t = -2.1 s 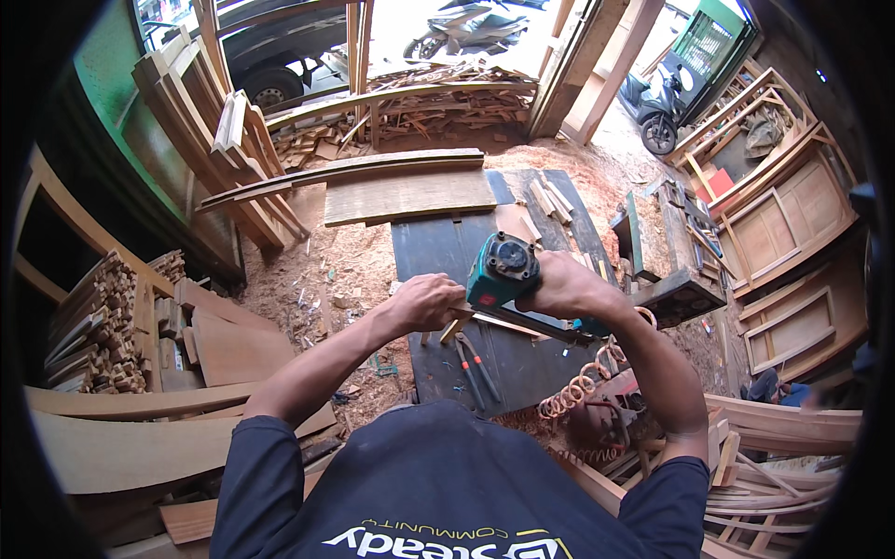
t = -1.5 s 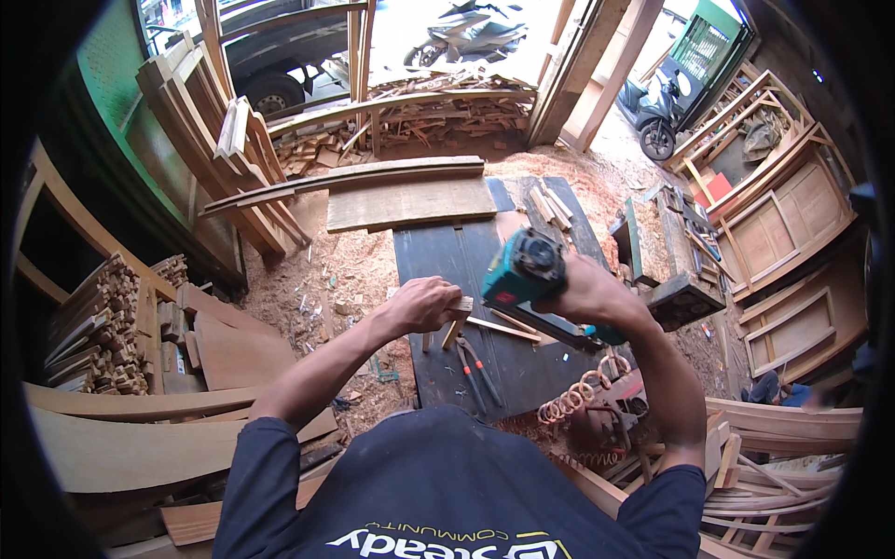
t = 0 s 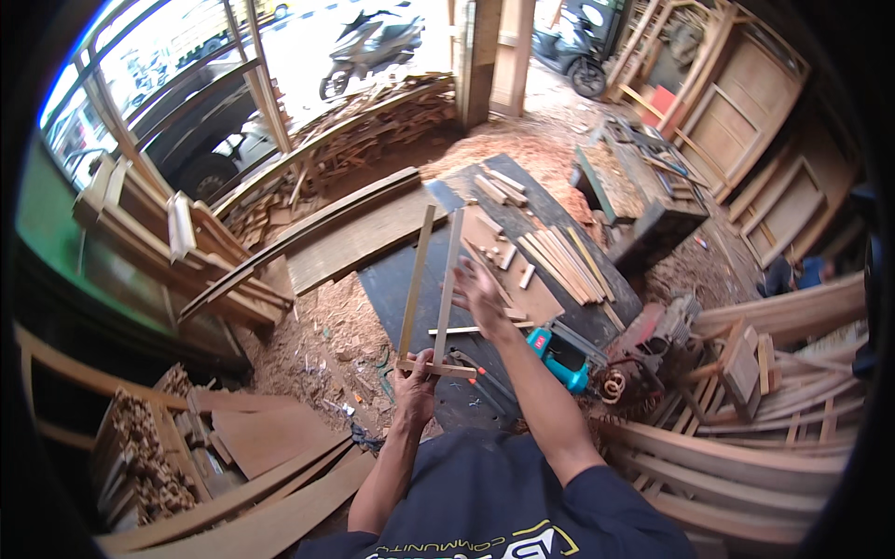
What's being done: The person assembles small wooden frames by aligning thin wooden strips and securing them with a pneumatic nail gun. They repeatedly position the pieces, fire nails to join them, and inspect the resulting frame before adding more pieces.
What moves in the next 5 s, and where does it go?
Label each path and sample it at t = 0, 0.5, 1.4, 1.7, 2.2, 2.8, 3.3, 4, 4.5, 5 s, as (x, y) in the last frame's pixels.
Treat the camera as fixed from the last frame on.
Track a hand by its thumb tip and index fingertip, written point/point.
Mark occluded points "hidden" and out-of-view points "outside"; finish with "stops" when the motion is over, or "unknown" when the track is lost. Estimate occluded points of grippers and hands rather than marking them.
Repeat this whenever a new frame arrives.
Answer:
small wooden slatted frame: (434, 300) (436, 304) (412, 345) (414, 358) (397, 349) (395, 295) (398, 291) (419, 286) (433, 301) (440, 298)
long thin wooden strip: (464, 330) (464, 330) (464, 330) (464, 330) (453, 316) (455, 301) (461, 315) (450, 285) (476, 282) (487, 280)
left hand: (422, 357)/(415, 356) (422, 361)/(418, 358) (402, 369)/(398, 369) (412, 381)/(399, 376) (394, 370)/(380, 360) (386, 291)/(355, 281) (388, 279)/(368, 262) (435, 289)/(431, 274) (434, 311)/(441, 291) (438, 310)/(446, 289)
right hand: (463, 272)/(466, 265) (458, 245)/(455, 262) (453, 395)/(453, 382) (471, 380)/(470, 370) (488, 327)/(487, 324) (483, 336)/(478, 319) (483, 325)/(476, 329) (450, 312)/(456, 306) (444, 318)/(447, 313) (446, 317)/(448, 314)

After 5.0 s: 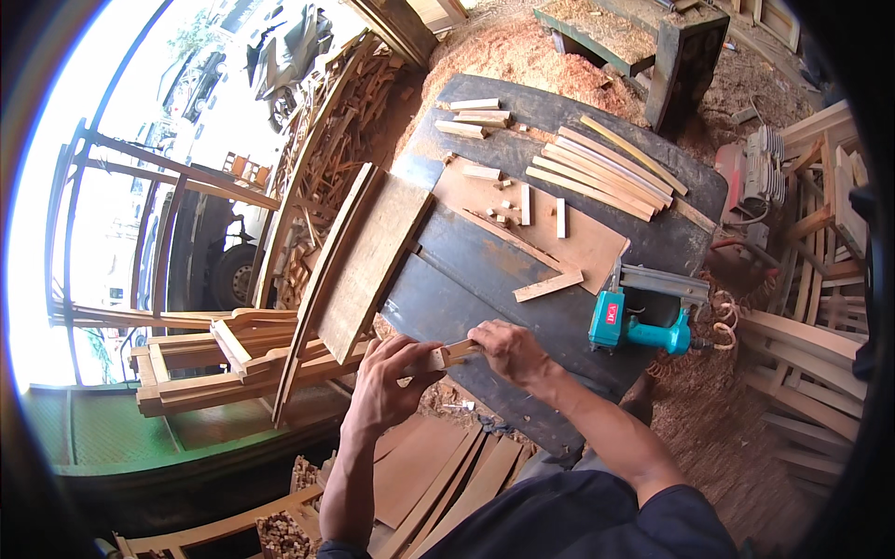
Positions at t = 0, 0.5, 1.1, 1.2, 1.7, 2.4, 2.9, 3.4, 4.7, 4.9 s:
teal pneumatic nail gun: (633, 316) (633, 316) (633, 316) (633, 316) (633, 316) (633, 316) (633, 316) (633, 316) (607, 357) (506, 460)
small wooden slatted frame: (436, 361) (438, 355) (430, 361) (430, 362) (428, 366) (436, 366) (415, 349) (419, 351) (418, 367) (421, 368)
long thin wooden strip: (461, 348) (458, 346) (452, 347) (452, 348) (456, 348) (458, 334) (396, 303) (397, 302) (385, 353) (385, 350)
left hand: (442, 377)/(438, 346) (442, 374)/(440, 340) (435, 374)/(433, 345) (434, 375)/(432, 346) (433, 378)/(434, 347) (447, 377)/(448, 346) (451, 389)/(454, 353) (446, 390)/(441, 361) (456, 394)/(448, 379) (456, 401)/(453, 384)
right hand: (476, 343)/(477, 338) (477, 340)/(477, 337) (471, 338)/(475, 340) (471, 339)/(474, 340) (482, 342)/(481, 332) (466, 360)/(453, 337) (462, 386)/(453, 358) (464, 385)/(457, 368) (611, 402)/(620, 351) (529, 502)/(530, 426)

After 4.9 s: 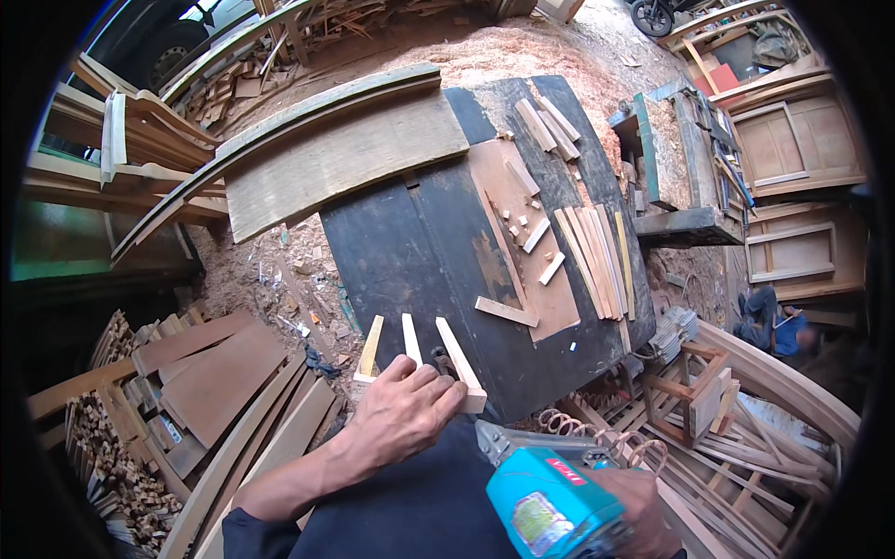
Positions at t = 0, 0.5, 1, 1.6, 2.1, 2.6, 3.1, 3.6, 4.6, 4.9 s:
teal pneumatic nail gun: (555, 498) (540, 479) (536, 477) (556, 476) (546, 476) (587, 455) (556, 368) (549, 362) (553, 373) (553, 373)
small wooden slatted frame: (414, 352) (418, 350) (417, 350) (417, 347) (415, 349) (410, 342) (338, 309) (360, 286) (417, 375) (430, 370)
long thin wooden strip: (457, 354) (460, 349) (459, 351) (458, 350) (457, 351) (452, 344) (336, 250) (310, 250) (367, 380) hidden
left hand: (447, 408)/(455, 392) (453, 407)/(461, 385) (455, 409)/(463, 387) (454, 406)/(462, 384) (457, 404)/(461, 388) (444, 389)/(452, 369) (224, 309)/(237, 304) (281, 366)/(293, 348) (411, 380)/(381, 341) (420, 367)/(409, 341)
right hand: (556, 527)/(573, 473) (549, 507)/(564, 454) (536, 509)/(560, 456) (552, 517)/(576, 453) (540, 512)/(567, 449) (564, 494)/(589, 445) (551, 390)/(556, 356) (548, 378)/(553, 352) (427, 352)/(419, 335) (458, 364)/(462, 339)

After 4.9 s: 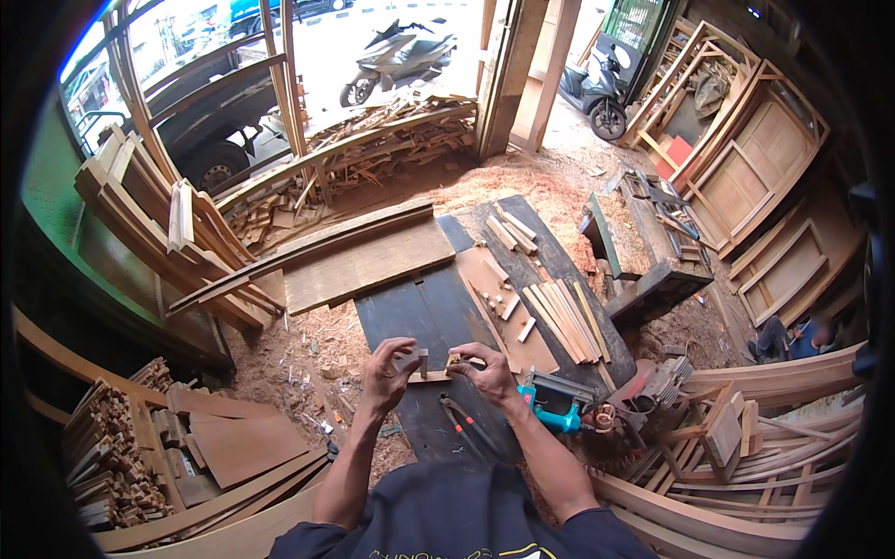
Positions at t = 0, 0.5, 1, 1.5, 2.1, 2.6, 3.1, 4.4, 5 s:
small wooden slatted frame: (431, 369) (434, 359) (429, 350) (437, 346) (431, 350) (425, 353) (415, 362) (438, 353) (442, 352)
short flat wooden crosspiece: (496, 364) (496, 364) (496, 364) (496, 364) (496, 364) (489, 314) (418, 347) (433, 345) (432, 346)
left hand: (423, 362)/(415, 338) (420, 366)/(420, 356) (411, 362)/(409, 349) (409, 346)/(405, 340) (388, 340)/(387, 327) (397, 347)/(394, 329) (399, 354)/(395, 331) (422, 349)/(431, 331) (422, 352)/(433, 333)
right hand: (451, 369)/(452, 352) (453, 359)/(455, 351) (443, 364)/(445, 345) (574, 355)/(582, 348) (537, 350)/(541, 343) (494, 335)/(498, 322) (453, 349)/(443, 327) (446, 351)/(449, 337) (444, 353)/(447, 339)

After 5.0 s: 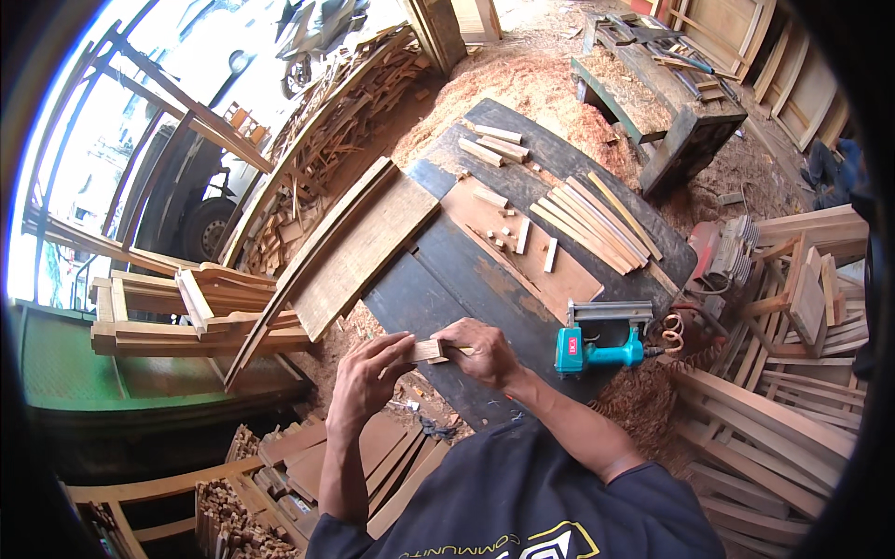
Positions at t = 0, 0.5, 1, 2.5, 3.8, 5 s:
teal pneumatic nail gun: (594, 344) (594, 344) (595, 345) (475, 294) (601, 341) (603, 332)
small wooden slatted frame: (435, 355) (443, 347) (440, 346) (432, 365) (417, 376) (411, 369)
short flat wooden crosspiece: (424, 349) (423, 350) (421, 352) (423, 355) (426, 397) (420, 398)
left hand: (412, 365)/(415, 340) (411, 361)/(411, 337) (410, 364)/(415, 340) (427, 358)/(428, 338) (434, 415)/(410, 377) (431, 420)/(403, 375)
right hand: (441, 351)/(436, 336) (448, 350)/(448, 327) (605, 369)/(600, 346) (446, 367)/(483, 322) (606, 367)/(597, 332) (591, 356)/(603, 343)

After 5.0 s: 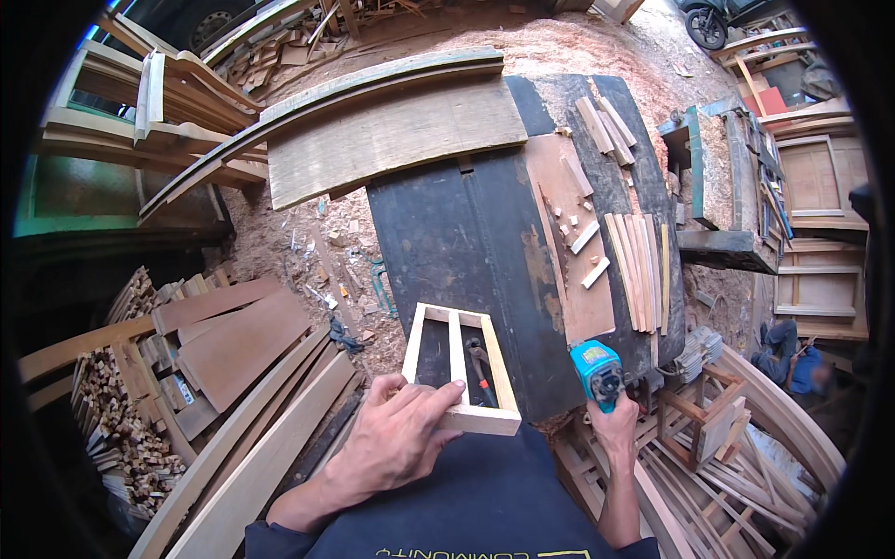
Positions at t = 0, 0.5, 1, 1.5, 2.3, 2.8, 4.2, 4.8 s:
teal pneumatic nail gun: (600, 375) (648, 393) (626, 431) (620, 440) (574, 382) (568, 356) (651, 399) (608, 370)
small wooden slatted frame: (459, 368) (481, 372) (459, 345) (463, 316) (458, 334) (458, 338) (461, 342) (451, 322)
long thin wooden strip: (414, 344) (414, 348) (415, 352) (416, 318) (416, 339) (414, 342) (415, 345) (411, 353)
short flat wooden crosspiece: (464, 416) (475, 379) (485, 310) (491, 266) (484, 293) (481, 298) (479, 304) (467, 269)
left hand: (454, 435)/(460, 384) (463, 387)/(470, 338) (477, 326)/(471, 264) (472, 279)/(478, 235) (468, 308)/(473, 257) (466, 305)/(475, 254) (452, 335)/(458, 258) (428, 289)/(427, 270)
right hand: (591, 399)/(604, 392) (627, 439)/(662, 417) (626, 473)/(650, 440) (611, 469)/(633, 433) (577, 421)/(599, 387) (573, 400)/(591, 362) (638, 427)/(655, 391) (604, 401)/(622, 379)

